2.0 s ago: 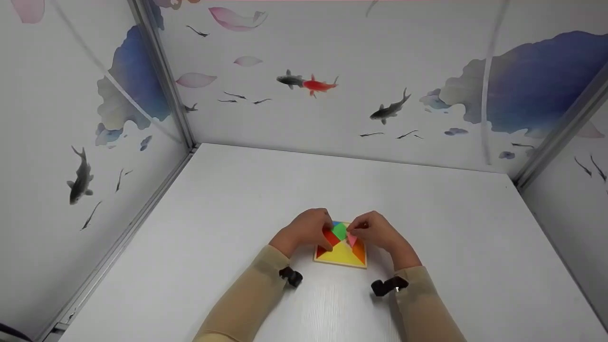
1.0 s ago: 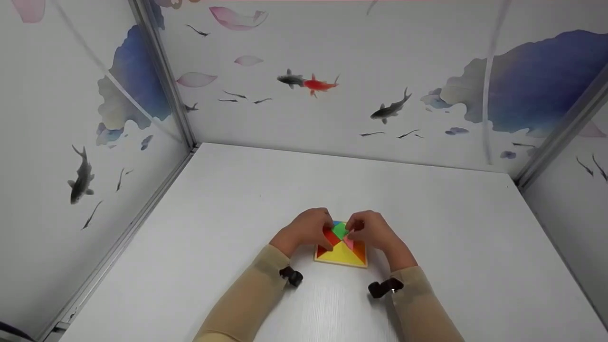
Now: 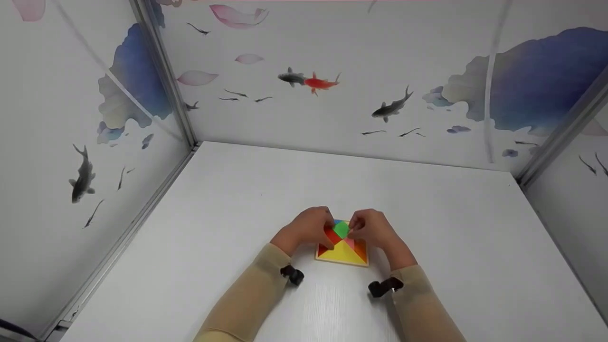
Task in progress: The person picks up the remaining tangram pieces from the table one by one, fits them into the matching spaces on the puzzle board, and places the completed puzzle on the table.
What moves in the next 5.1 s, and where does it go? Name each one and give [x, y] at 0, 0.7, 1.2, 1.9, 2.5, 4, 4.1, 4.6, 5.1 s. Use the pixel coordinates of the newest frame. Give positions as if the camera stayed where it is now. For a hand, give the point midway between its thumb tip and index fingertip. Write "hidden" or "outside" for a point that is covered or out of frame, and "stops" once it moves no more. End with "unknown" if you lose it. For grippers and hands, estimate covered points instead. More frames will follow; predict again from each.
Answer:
right hand: [353, 233] [352, 233] [352, 234] [352, 235] [352, 234] [377, 218] [379, 218] [376, 224] [375, 228]

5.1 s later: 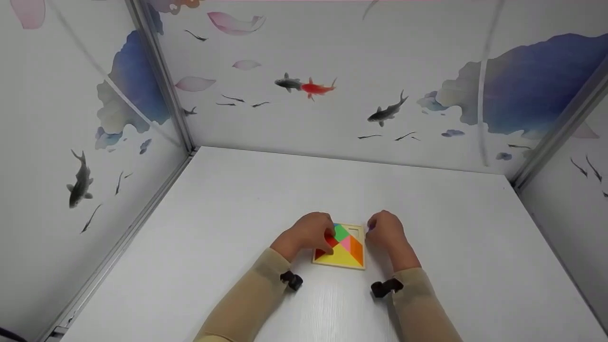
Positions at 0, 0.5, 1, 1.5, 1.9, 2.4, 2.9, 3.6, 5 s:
right hand: [372, 231] [373, 232] [374, 232] [373, 231] [372, 231] [375, 228] [381, 224] [385, 222] [365, 219]

